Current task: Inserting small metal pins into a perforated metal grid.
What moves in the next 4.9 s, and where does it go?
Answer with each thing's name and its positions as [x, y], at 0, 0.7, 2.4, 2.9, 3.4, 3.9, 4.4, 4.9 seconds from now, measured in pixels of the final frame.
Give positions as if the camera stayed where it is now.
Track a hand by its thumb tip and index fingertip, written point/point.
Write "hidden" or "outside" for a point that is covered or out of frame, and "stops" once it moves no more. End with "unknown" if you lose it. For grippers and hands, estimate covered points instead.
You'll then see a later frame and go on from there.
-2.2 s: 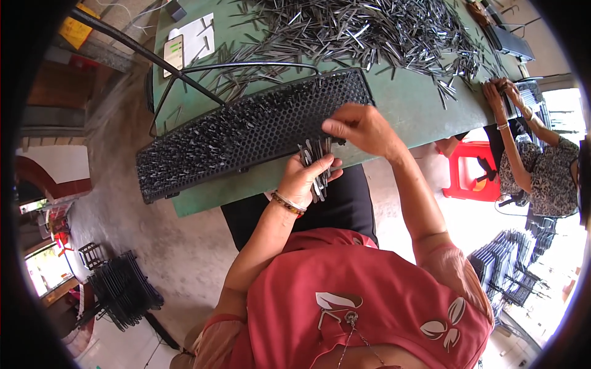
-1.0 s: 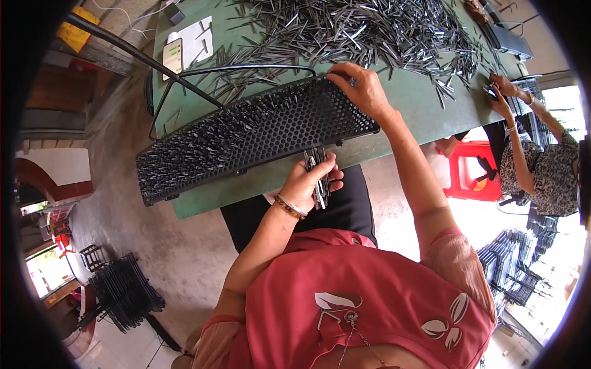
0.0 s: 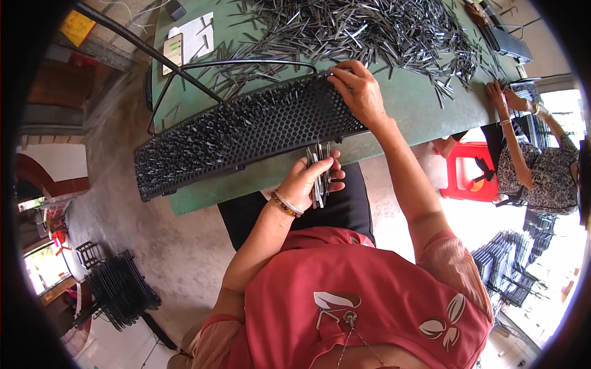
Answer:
bundle of metal pins: [319, 173] [315, 164] [315, 167] [310, 168] [313, 171] [307, 166] stops
left hand: [329, 159]/[336, 155] [326, 148]/[332, 144] [330, 150]/[333, 150] [321, 148]/[325, 149] [325, 153]/[333, 158] [331, 157]/[330, 154] [328, 160]/[325, 160] [331, 160]/[327, 160]
right hand: [334, 79]/[334, 70] [344, 109]/[337, 104] [333, 139]/[328, 120] [343, 155]/[331, 138] [345, 161]/[335, 147] [335, 144]/[332, 138] [335, 144]/[330, 136] [338, 140]/[335, 137]

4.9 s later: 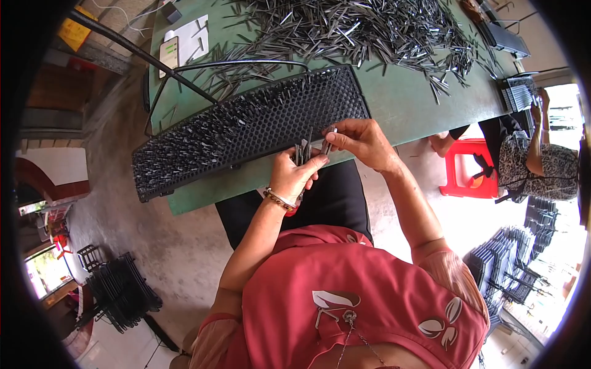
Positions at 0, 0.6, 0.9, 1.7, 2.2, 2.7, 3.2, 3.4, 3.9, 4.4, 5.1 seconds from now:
bundle of metal pins: [302, 163] [306, 169] [309, 175] [312, 175] [312, 176] [312, 176] [313, 176] [318, 177] [317, 173] [317, 169] [321, 170]
left hand: [324, 157]/[320, 158] [325, 155]/[328, 156] [330, 161]/[333, 161] [331, 163]/[335, 161] unknown
right hand: [330, 138]/[327, 135] [348, 82]/[347, 75] [342, 68]/[339, 60] [340, 71]/[336, 63] [342, 70]/[339, 62] [340, 72]/[337, 64] [338, 76]/[334, 65] [339, 73]/[336, 64] [344, 79]/[344, 71] [355, 93]/[349, 93] [347, 69]/[346, 62]

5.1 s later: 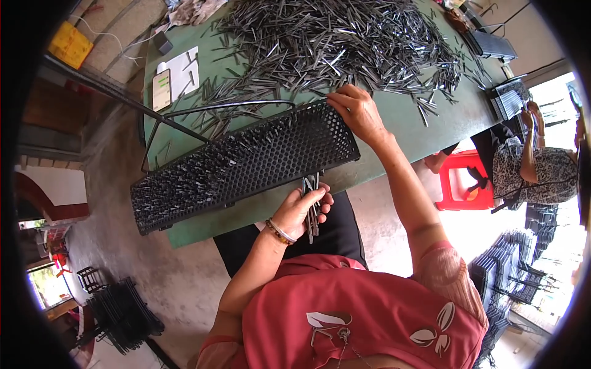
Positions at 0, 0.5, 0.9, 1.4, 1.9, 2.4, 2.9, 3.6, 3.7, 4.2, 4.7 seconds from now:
bundle of metal pins: [311, 205] [308, 198] [312, 196] [307, 200] [292, 205] [295, 206] [295, 204] [297, 205] [296, 204] [291, 207] [288, 201]
left hand: [321, 190]/[327, 191] [321, 184]/[329, 181] [323, 188]/[333, 183] [317, 191]/[327, 187] [302, 197]/[311, 191] [305, 197]/[317, 190] [305, 193]/[316, 187] [307, 194]/[314, 190] [305, 192]/[312, 189] [299, 193]/[310, 190] [296, 188]/[303, 185]
right hand: [333, 102]/[331, 95] [319, 164]/[317, 167] [352, 93]/[350, 90] [336, 91]/[336, 86] [334, 95]/[332, 90] [333, 113]/[334, 107] [339, 123]/[337, 119] [337, 105]/[336, 97] [335, 114]/[335, 106] [300, 178]/[303, 181] [304, 109]/[305, 107]

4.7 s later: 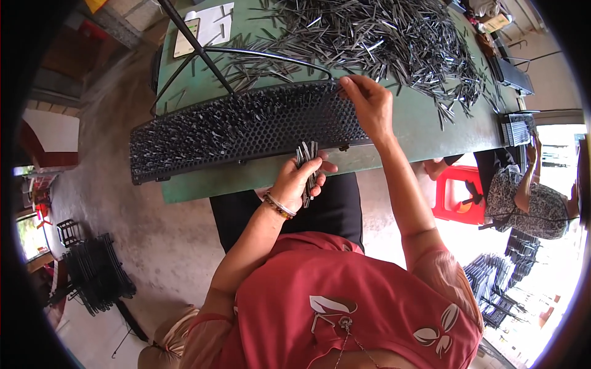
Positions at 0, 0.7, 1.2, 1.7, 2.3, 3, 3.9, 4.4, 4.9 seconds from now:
bundle of metal pins: [307, 171] [311, 177] [308, 173] [313, 169] hidden hidden [316, 179] stops
flat metal pin: hidden hidden [318, 154] [329, 143] hidden hidden hidden hidden hidden
left hand: [318, 158]/[325, 157] [322, 165]/[331, 164] [321, 163]/[332, 159] [326, 156]/[338, 154] unknown
right hand: [344, 83]/[342, 82] [324, 96]/[324, 86] [320, 143]/[319, 147] [336, 127]/[332, 129] [347, 80]/[345, 73] [344, 84]/[341, 75] [340, 96]/[336, 84] [347, 96]/[339, 83] [339, 116]/[339, 107]

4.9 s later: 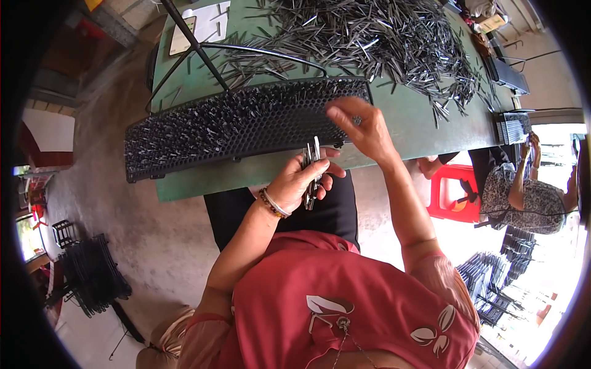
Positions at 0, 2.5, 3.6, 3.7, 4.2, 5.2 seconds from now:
bundle of metal pins: [312, 172] hidden [305, 170] [292, 154] [307, 164] [299, 171]
right hand: [334, 113]/[334, 103] [347, 88]/[346, 80] [345, 96]/[345, 88] [347, 120]/[336, 117] [316, 141]/[303, 140] [292, 143]/[291, 144]

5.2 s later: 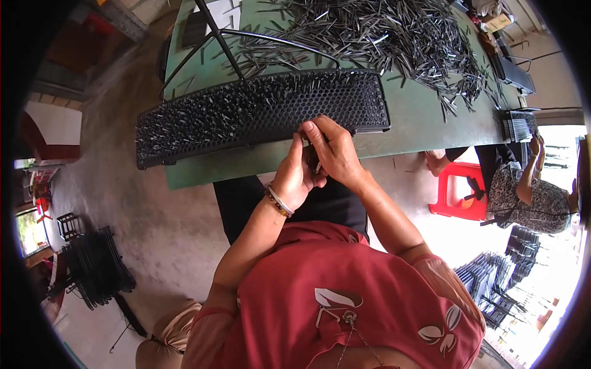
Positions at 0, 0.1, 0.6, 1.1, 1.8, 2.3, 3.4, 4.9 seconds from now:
bundle of metal pins: [312, 157] [313, 156] [317, 144] [314, 142] [315, 142] [315, 142] [317, 138] [332, 141]
left hand: [296, 132]/[325, 147] [299, 133]/[325, 151] [322, 144]/[330, 150] [317, 137]/[328, 143] [320, 142]/[328, 146] [320, 143]/[328, 147] [326, 143]/[334, 141] [338, 143]/[346, 144]
right hand: [306, 129]/[304, 131] [313, 124]/[303, 127] [329, 139]/[329, 142] [341, 123]/[338, 120] [346, 75]/[348, 69] [344, 80]/[346, 70] [335, 127]/[335, 126] [367, 80]/[367, 71]

